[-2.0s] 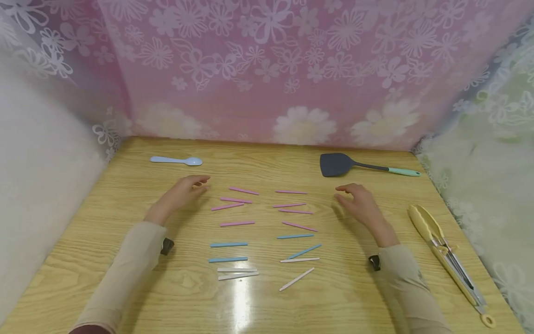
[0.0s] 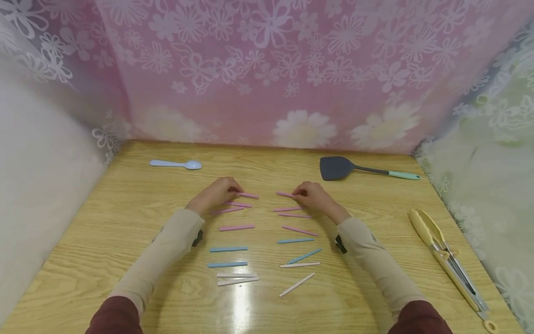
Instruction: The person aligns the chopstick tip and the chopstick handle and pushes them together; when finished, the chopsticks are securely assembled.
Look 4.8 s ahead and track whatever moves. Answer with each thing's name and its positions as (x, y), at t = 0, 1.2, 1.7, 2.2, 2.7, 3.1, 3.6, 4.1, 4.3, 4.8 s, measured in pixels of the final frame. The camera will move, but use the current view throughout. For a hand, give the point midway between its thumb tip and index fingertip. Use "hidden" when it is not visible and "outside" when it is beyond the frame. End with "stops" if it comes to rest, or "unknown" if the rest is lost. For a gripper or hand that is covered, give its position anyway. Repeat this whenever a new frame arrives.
pink chopstick handle: (244, 195) (252, 191) (252, 192) (255, 192) (257, 191) (258, 188) (251, 189) stops
pink chopstick tip: (290, 196) (283, 195) (280, 193) (282, 192) (284, 192) (285, 190) (281, 191) (279, 193) stops
left hand: (247, 194) (253, 191) (253, 192) (257, 192) (258, 191) (261, 189) (254, 189) (251, 192) stops

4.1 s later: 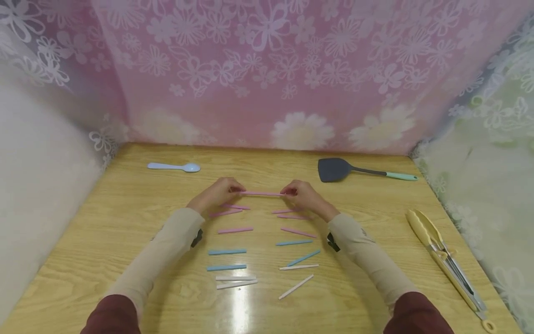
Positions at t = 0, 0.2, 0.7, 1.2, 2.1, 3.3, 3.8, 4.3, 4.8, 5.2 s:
pink chopstick handle: (234, 207) (234, 207) (234, 207) (234, 207) (234, 207) (236, 205) (244, 200) stops
pink chopstick tip: (288, 212) (288, 212) (288, 212) (288, 212) (288, 212) (288, 210) (284, 203) (281, 202) stops
left hand: (249, 193) (248, 194) (248, 194) (248, 195) (236, 195) (237, 204) (244, 199) stops
right hand: (288, 196) (287, 197) (287, 197) (287, 197) (299, 199) (295, 210) (290, 203) stops

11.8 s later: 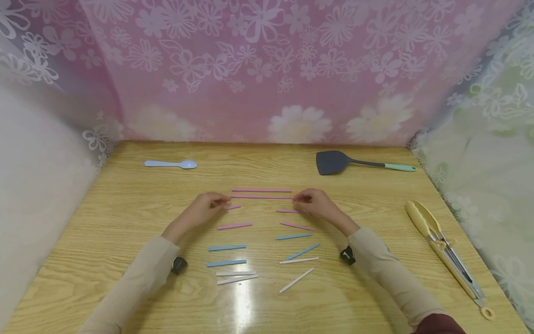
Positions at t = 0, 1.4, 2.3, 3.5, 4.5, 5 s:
pink chopstick handle: (228, 209) (227, 209) (237, 207) (244, 205) (248, 204) (248, 203)
pink chopstick tip: (293, 212) (293, 212) (286, 207) (274, 206) (277, 204) (278, 203)
left hand: (234, 203) (236, 209) (245, 206) (251, 205) stops
right hand: (299, 203) (300, 213) (292, 207) (282, 205) stops

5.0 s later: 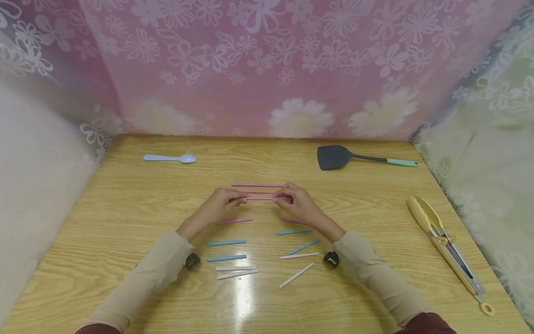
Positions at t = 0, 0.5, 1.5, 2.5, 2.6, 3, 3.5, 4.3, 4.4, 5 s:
left hand: (252, 199) (252, 198) (241, 198) (242, 200) (242, 200) (242, 200) (243, 199) (240, 197) (238, 196) (241, 212)
right hand: (279, 200) (278, 198) (286, 199) (286, 201) (285, 200) (286, 201) (287, 200) (292, 198) (294, 198) (300, 213)

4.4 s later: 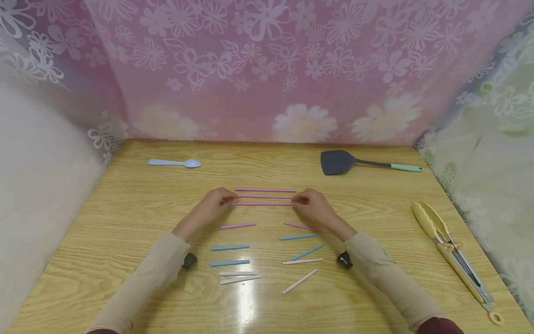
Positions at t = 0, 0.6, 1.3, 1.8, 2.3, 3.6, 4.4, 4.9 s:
pink chopstick handle: (239, 226) (239, 226) (239, 226) (240, 225) (247, 223) (251, 222) stops
pink chopstick tip: (301, 227) (301, 227) (300, 227) (300, 227) (290, 226) (283, 224) stops
left hand: (242, 201) (245, 217) (244, 224) (244, 225) (253, 223) (255, 222) stops
right hand: (298, 203) (303, 218) (305, 227) (306, 227) (294, 227) (286, 225) stops

